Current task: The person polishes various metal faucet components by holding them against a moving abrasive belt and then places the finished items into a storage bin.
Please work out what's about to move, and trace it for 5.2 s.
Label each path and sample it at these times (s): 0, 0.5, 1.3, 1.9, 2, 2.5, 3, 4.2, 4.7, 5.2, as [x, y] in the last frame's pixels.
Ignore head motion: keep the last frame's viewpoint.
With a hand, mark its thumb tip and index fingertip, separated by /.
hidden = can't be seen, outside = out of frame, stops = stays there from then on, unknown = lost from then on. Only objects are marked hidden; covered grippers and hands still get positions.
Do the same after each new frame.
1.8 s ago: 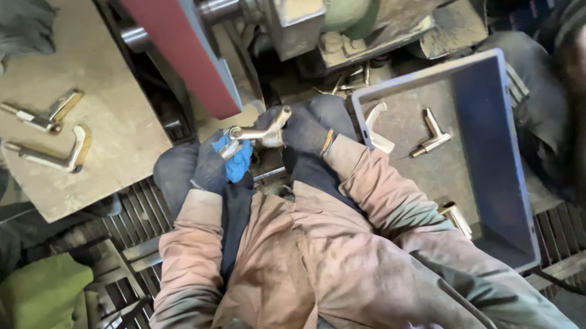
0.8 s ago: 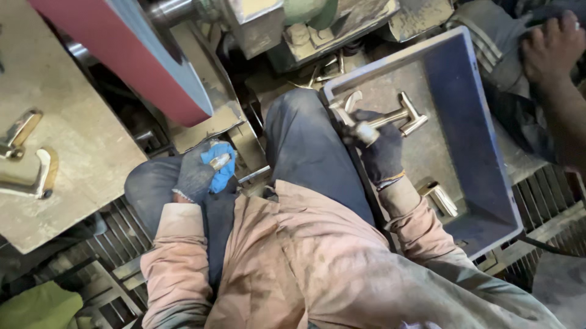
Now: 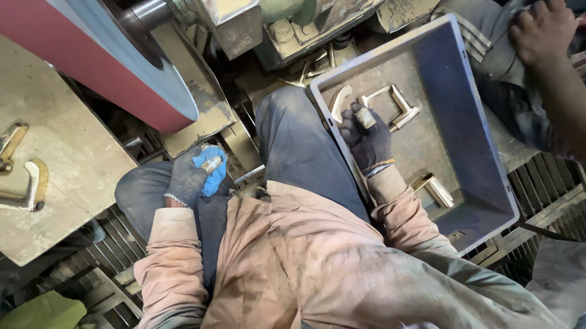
brass faucet with thin spout: [368, 101] [359, 116] stops
brass faucet with curved spout: [22, 197] [22, 197] [22, 197] [9, 193] [9, 194] [35, 202] [56, 229] [238, 191] [243, 187] [223, 216]
blue cloth: [212, 170] [194, 173] [74, 208] [49, 177] [52, 177] [73, 184] [75, 247] [203, 208] [219, 209] [202, 240]
left hand: [220, 158]/[220, 158] [197, 157]/[200, 154] [75, 201]/[57, 202] [63, 182]/[43, 175] [67, 183]/[49, 177] [80, 185]/[70, 180] [47, 241]/[33, 228] [184, 187]/[194, 171] [202, 187]/[211, 175] [204, 175]/[213, 167]
right hand: [364, 107]/[354, 106] [286, 135]/[285, 125] [278, 133]/[277, 126] [276, 131]/[274, 123] [274, 130]/[272, 123] [273, 131]/[271, 124] [276, 136]/[275, 128] [261, 151]/[247, 153] [270, 147]/[256, 151] [225, 188]/[221, 183]

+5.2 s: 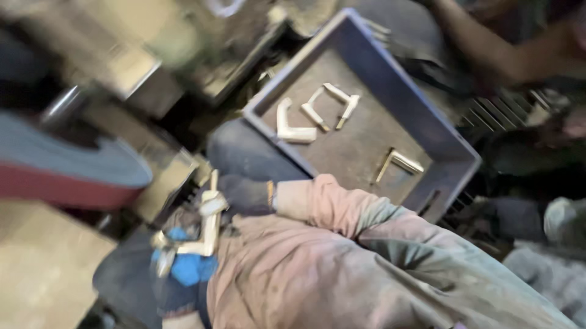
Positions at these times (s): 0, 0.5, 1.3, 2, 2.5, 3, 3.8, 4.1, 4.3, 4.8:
brass faucet with curved spout: [207, 238] [208, 221] [208, 222] [214, 211] [238, 186] [232, 176] [200, 191] [197, 201] [198, 196] [191, 200]
blue cloth: [190, 266] [189, 248] [188, 248] [192, 235] [173, 243] [183, 228] [162, 248] [153, 259] [156, 253] [148, 258]
left hand: [182, 201]/[191, 191] [158, 221]/[170, 212] [159, 232]/[176, 222] [167, 216]/[184, 206] [160, 230]/[171, 227] [169, 220]/[172, 208] [147, 237]/[148, 227] [138, 249]/[140, 240] [141, 243]/[143, 235] [134, 248]/[136, 243]
right hand: [205, 209]/[200, 205] [211, 189]/[202, 188] [213, 185]/[205, 187] [218, 181]/[208, 180] [226, 147]/[216, 152] [203, 161]/[195, 161] [200, 177]/[194, 169] [200, 182]/[195, 173] [198, 182]/[193, 172] [197, 187]/[192, 175]

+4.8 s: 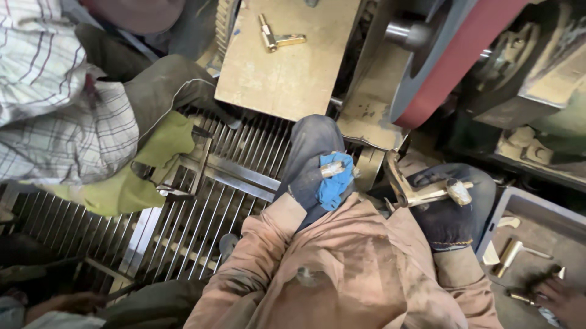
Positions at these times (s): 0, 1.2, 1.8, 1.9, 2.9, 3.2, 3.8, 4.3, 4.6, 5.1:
brass faucet with curved spout: [413, 194] [403, 193] [407, 163] [408, 160] [406, 153] [404, 149] [403, 153] [402, 149] [406, 151] [400, 204]
blue cloth: [335, 182] [368, 178] [377, 157] [376, 158] [375, 160] [377, 159] [376, 163] [376, 161] [373, 162] [363, 184]
left hand: [338, 167]/[344, 167] [380, 160]/[382, 167] [388, 136]/[384, 150] [388, 135]/[388, 145] [386, 139]/[392, 144] [387, 138]/[394, 142] [385, 139]/[395, 143] [385, 139]/[392, 143] [382, 137]/[391, 142] [383, 160]/[391, 165]
right hand: [417, 190]/[424, 180] [445, 181]/[435, 176] [445, 163]/[429, 159] [446, 158]/[419, 156] [440, 150]/[423, 152] [440, 145]/[419, 149] [432, 153]/[420, 154] [435, 147]/[417, 150] [437, 146]/[424, 150] [445, 202]/[440, 185]

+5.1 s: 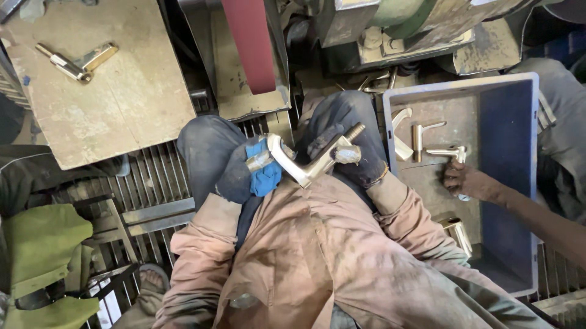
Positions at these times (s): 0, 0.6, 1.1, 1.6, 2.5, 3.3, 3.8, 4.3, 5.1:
brass faucet with curved spout: [306, 170] [296, 123] [292, 113] [291, 109] [294, 148] [293, 148] [292, 150] [294, 136] [290, 103]
blue cloth: [265, 173] [265, 137] [266, 132] [268, 131] [256, 158] [255, 157] [256, 157] [257, 155] [251, 137]
left hand: [268, 139]/[278, 138] [261, 111]/[267, 116] [257, 106]/[263, 119] [261, 109]/[268, 114] [253, 132]/[263, 134] [258, 133]/[266, 130] [261, 135]/[266, 129] [264, 136]/[267, 127] [258, 120]/[256, 109]
right hand: [340, 145]/[328, 132] [322, 114]/[314, 100] [316, 87]/[308, 99] [317, 88]/[311, 100] [313, 129]/[307, 120] [312, 124]/[305, 118] [313, 117]/[302, 114] [294, 147]/[286, 137] [294, 116]/[294, 97]

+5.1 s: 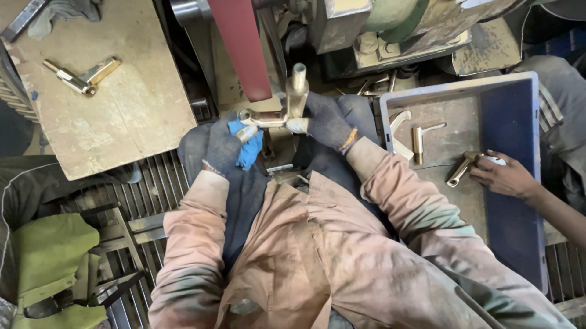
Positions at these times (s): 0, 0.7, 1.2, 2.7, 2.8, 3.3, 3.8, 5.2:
brass faucet with curved spout: [287, 111] [279, 104] [281, 105] [283, 110] [281, 107] [279, 106] stops
left hand: [255, 129]/[253, 118] [246, 113]/[253, 122] [250, 114]/[256, 116] [254, 124]/[254, 116] [256, 124]/[256, 119] [253, 118]/[259, 127] [251, 117]/[261, 125] [247, 113]/[252, 111]
right hand: [291, 125]/[290, 106] [277, 108]/[279, 99] [283, 105]/[283, 101] [285, 125]/[282, 97] [290, 120]/[286, 101] [284, 107]/[284, 93] [283, 100]/[281, 95] [281, 97]/[277, 101]

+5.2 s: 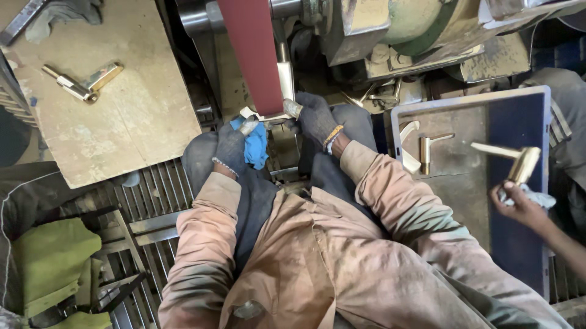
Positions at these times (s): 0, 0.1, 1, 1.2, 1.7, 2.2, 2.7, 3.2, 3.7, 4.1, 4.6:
brass faucet with curved spout: [282, 110] [281, 111] [279, 113] [283, 113] [277, 111] [276, 116] [280, 116] [281, 116] [288, 126] [287, 125] [281, 115]
left hand: [252, 118]/[258, 115] [252, 119]/[258, 116] [251, 119]/[256, 121] [249, 119]/[255, 123] [247, 118]/[250, 118] [248, 118]/[252, 116] [251, 121]/[259, 127] [252, 121]/[259, 125] [258, 136]/[260, 122] [261, 141]/[260, 120] [259, 135]/[257, 118]
right hand: [287, 102]/[283, 106] [285, 107]/[282, 101] [288, 99]/[285, 106] [292, 108]/[289, 108] [289, 100]/[287, 112] [293, 98]/[285, 108] [297, 97]/[292, 109] [297, 101]/[295, 111] [295, 141]/[291, 118] [294, 133]/[292, 113] [290, 124]/[288, 100]

